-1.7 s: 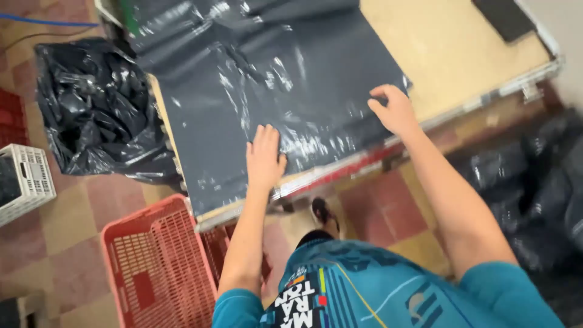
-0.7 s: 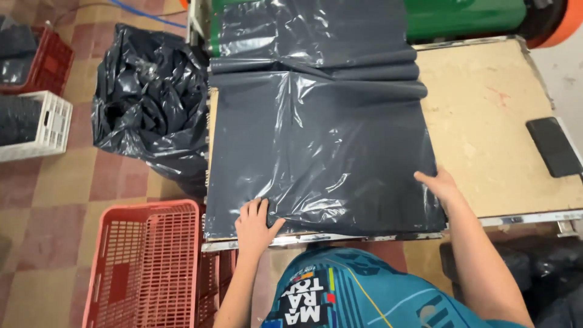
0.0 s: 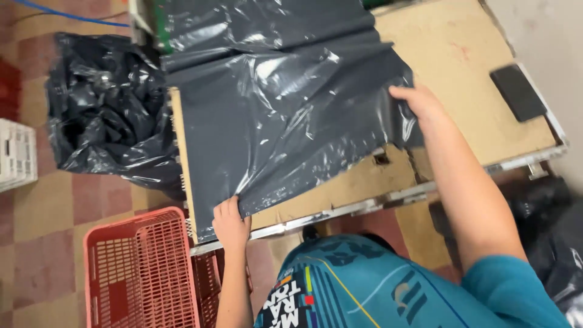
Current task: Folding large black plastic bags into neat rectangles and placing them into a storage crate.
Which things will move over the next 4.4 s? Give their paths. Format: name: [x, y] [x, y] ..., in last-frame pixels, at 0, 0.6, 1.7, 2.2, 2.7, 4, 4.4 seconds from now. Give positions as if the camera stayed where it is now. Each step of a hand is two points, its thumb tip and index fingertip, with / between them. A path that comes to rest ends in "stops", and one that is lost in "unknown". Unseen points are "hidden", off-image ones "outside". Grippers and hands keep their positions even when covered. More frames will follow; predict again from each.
stack of black plastic bags: [282, 96] [285, 105] [409, 250] [329, 136] [305, 128] [320, 149] [325, 153]
left hand: [245, 216]/[237, 196] [274, 200]/[240, 186] outside [197, 59]/[200, 62] [262, 74]/[244, 52] [193, 128]/[190, 126] [204, 132]/[193, 127]
right hand: [389, 88]/[393, 76] [392, 47]/[391, 43] unknown

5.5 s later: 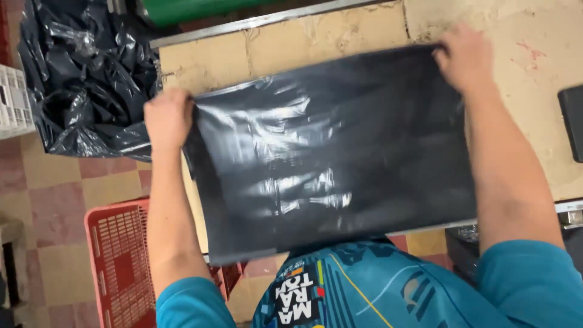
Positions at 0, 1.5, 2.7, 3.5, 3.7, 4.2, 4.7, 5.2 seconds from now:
stack of black plastic bags: [330, 155] [334, 151] [384, 147] [273, 249] outside [126, 298] [144, 279] [159, 292]
left hand: [191, 102]/[187, 99] [266, 214]/[264, 195] [366, 118]/[347, 104] outside outside [115, 324]/[115, 323] [134, 301]/[133, 299] [148, 320]/[145, 325]
right hand: [437, 49]/[444, 44] [347, 180]/[348, 153] [428, 195]/[411, 192] [298, 203]/[283, 182] [236, 239]/[218, 222] [197, 226]/[201, 225] [193, 226]/[196, 228] [207, 233]/[209, 232]

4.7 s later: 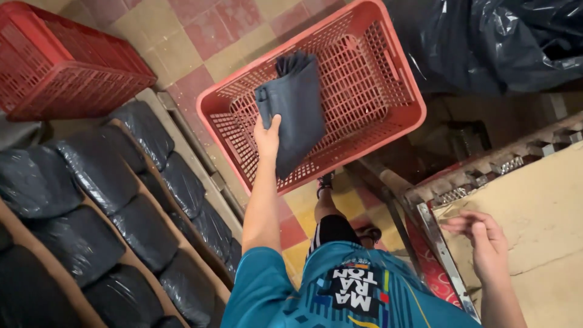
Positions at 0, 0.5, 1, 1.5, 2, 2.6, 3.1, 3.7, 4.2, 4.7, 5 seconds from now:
stack of black plastic bags: [295, 111] [275, 124] [294, 132] stops
left hand: [276, 115]/[272, 109] [249, 132]/[239, 129] [434, 185]/[432, 169] [563, 326]/[560, 322] [534, 317]/[551, 301] [571, 318]/[561, 303] outside outside outside outside outside
right hand: [477, 220]/[461, 215] [464, 233]/[454, 227] [540, 317]/[535, 303] outside outside outside outside outside outside outside outside

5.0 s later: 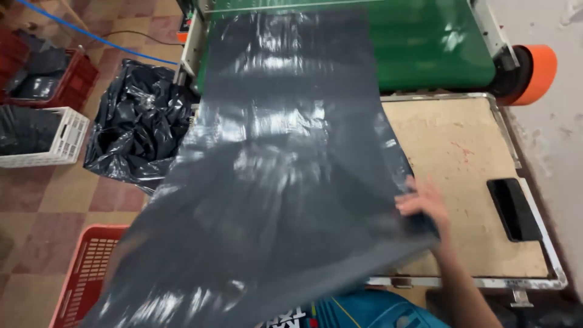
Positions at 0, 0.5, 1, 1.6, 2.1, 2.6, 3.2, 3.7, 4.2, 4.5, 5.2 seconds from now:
stack of black plastic bags: [278, 169] [300, 148] [291, 141] [294, 156] [312, 156] [313, 149] [309, 168] [304, 172] [312, 196] [308, 183] [280, 194]
left hand: [168, 290]/[168, 312] [217, 68]/[209, 63] [210, 213]/[195, 217] [209, 230]/[200, 233] [311, 163]/[301, 143] [307, 159]/[301, 139] [235, 168]/[233, 151] [275, 171]/[267, 150] [239, 158]/[237, 144] [216, 140]/[220, 138] [236, 239]/[234, 227]
right hand: [411, 199]/[407, 187] [417, 147]/[419, 135] [397, 210]/[408, 212] [423, 234]/[435, 234] [377, 113]/[395, 105] [378, 100]/[383, 87] [404, 164]/[401, 167] [341, 174]/[335, 165] [381, 148]/[381, 137] [395, 124]/[395, 121] [389, 234]/[389, 226]

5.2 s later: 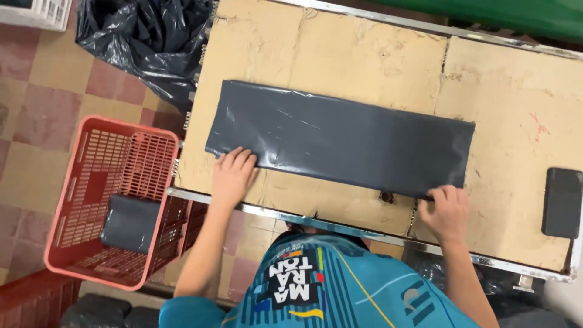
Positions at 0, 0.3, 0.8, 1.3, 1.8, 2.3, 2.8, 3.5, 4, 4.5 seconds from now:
stack of black plastic bags: [339, 138] [339, 134] [338, 140] [342, 136] [341, 171] [379, 158] [366, 164] [363, 183] [109, 263] [83, 191]
left hand: [259, 166]/[258, 153] [334, 159]/[330, 133] [342, 133]/[346, 107] [269, 170]/[268, 141] [313, 194]/[303, 188] [321, 143]/[314, 148] [333, 151]/[323, 147] [323, 241]/[312, 224] [96, 295]/[78, 292] [64, 218]/[57, 217]
right hand: [422, 195]/[426, 188] [334, 157]/[341, 131] [345, 127]/[356, 104] [377, 149]/[396, 128] [295, 210]/[296, 201] [363, 202]/[361, 196] [373, 209]/[369, 208] [384, 168]/[387, 148] [262, 187]/[254, 172] [257, 158]/[256, 159]

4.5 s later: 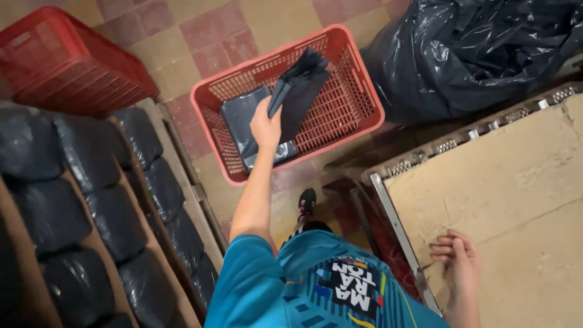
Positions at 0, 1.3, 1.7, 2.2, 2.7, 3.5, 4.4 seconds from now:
stack of black plastic bags: [299, 94] [319, 103] stops
left hand: [279, 105]/[273, 97] [290, 112]/[291, 112] [387, 152]/[387, 156] [513, 271]/[520, 250] [510, 287]/[521, 270] [510, 292]/[525, 277] [506, 294]/[522, 275]
right hand: [457, 237]/[449, 232] [454, 234]/[444, 233] [484, 275]/[479, 267] outside outside outside outside

